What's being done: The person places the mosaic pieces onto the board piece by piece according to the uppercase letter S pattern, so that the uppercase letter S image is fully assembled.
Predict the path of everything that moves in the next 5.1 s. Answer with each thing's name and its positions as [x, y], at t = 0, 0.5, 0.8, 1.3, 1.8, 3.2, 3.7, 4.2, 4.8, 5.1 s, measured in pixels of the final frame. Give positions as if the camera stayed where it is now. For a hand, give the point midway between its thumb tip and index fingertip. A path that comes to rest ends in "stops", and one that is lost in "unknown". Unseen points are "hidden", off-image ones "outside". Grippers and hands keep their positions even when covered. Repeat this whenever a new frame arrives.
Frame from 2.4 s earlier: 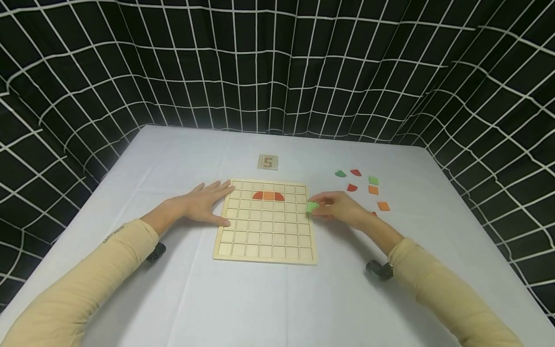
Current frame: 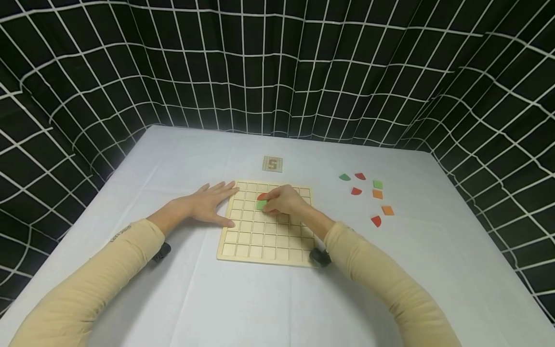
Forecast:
right hand: [267, 206] [265, 200] [260, 196] [254, 195] [265, 190] [344, 178] [371, 184] [381, 193] [385, 207] [383, 215]

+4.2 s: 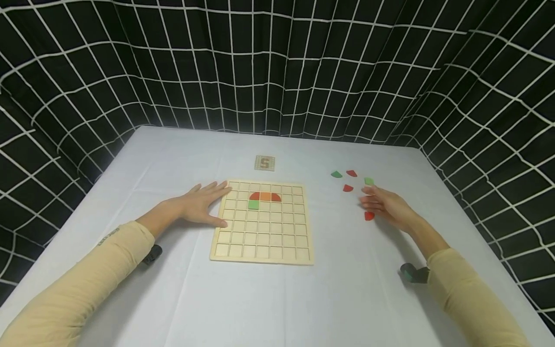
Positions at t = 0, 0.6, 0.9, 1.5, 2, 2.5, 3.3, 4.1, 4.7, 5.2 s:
red quarter-circle tile: [369, 216] [369, 218] [369, 218] [372, 217] [370, 208] [350, 205] [309, 204] [276, 211] [255, 215] [253, 215]
right hand: [372, 189] [376, 203] [374, 211] [374, 215] [372, 211] [352, 207] [311, 207] [279, 214] [260, 215] [258, 214]

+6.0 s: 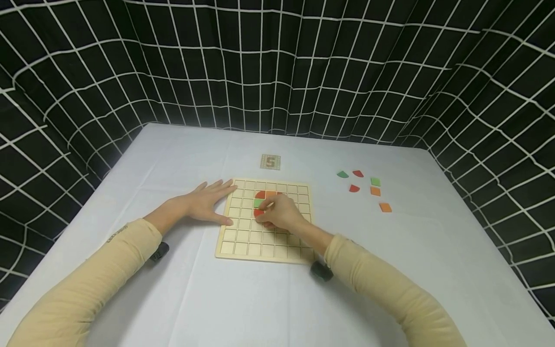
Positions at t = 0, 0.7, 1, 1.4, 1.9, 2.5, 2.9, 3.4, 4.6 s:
right hand: [262, 217] [265, 215] [265, 215] [265, 213] [279, 195] [305, 181] [332, 172] [370, 172] [405, 185]

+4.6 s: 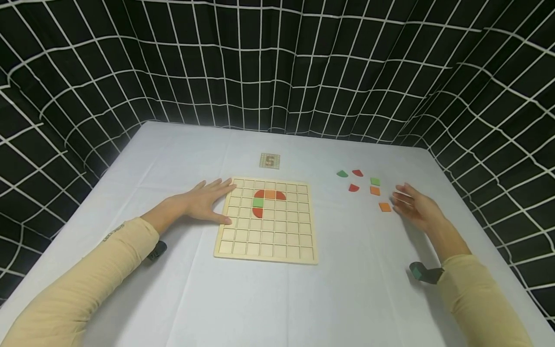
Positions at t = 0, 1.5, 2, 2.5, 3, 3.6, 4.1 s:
orange square tile: [385, 207] [382, 206] [382, 206] [385, 207] [385, 205] [372, 202] [350, 200]
right hand: [405, 185] [382, 201] [382, 202] [385, 204] [386, 204] [374, 198] [351, 199]

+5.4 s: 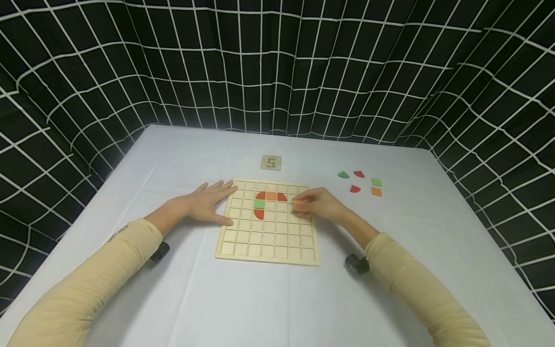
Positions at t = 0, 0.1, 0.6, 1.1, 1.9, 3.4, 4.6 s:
orange square tile: [298, 205] [296, 205] [284, 209] [273, 212] [270, 215] stops
right hand: [299, 205] [296, 206] [285, 210] [276, 213] [275, 213] [295, 194] [353, 163]

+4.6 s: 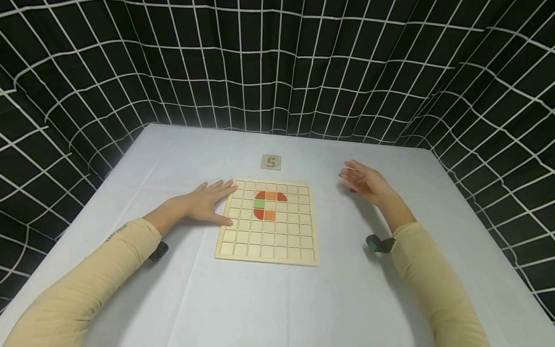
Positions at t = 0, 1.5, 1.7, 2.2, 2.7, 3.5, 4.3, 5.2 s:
dark green quarter-circle tile: hidden [335, 177] [335, 177] [334, 175] [337, 176] [335, 181] [324, 186] [310, 200]
right hand: [353, 163] [347, 168] [344, 168] [339, 173] [338, 175] [340, 175] [329, 186] [316, 201]

